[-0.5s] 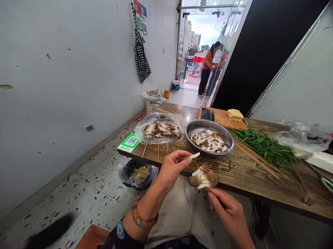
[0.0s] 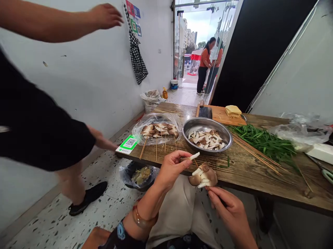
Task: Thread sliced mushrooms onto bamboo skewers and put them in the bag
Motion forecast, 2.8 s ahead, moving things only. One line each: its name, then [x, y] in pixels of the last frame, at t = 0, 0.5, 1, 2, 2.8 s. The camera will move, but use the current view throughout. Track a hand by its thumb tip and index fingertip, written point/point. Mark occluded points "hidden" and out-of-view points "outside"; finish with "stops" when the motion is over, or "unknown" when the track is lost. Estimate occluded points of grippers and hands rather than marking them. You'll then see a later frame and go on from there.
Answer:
bamboo skewer with mushroom slices: [203, 177] [206, 178] [209, 176] [205, 174] [219, 166]
mushroom slice: [195, 156] [199, 160] [198, 168] [203, 164] [213, 159]
left hand: [193, 161]/[192, 157] [200, 166]/[197, 162] [196, 158]/[201, 160] [206, 162]/[205, 166] [208, 148]/[209, 151]
right hand: [210, 194]/[203, 190] [213, 194]/[205, 191] [213, 193]/[207, 189] [210, 191]/[204, 184] [224, 183]/[217, 176]

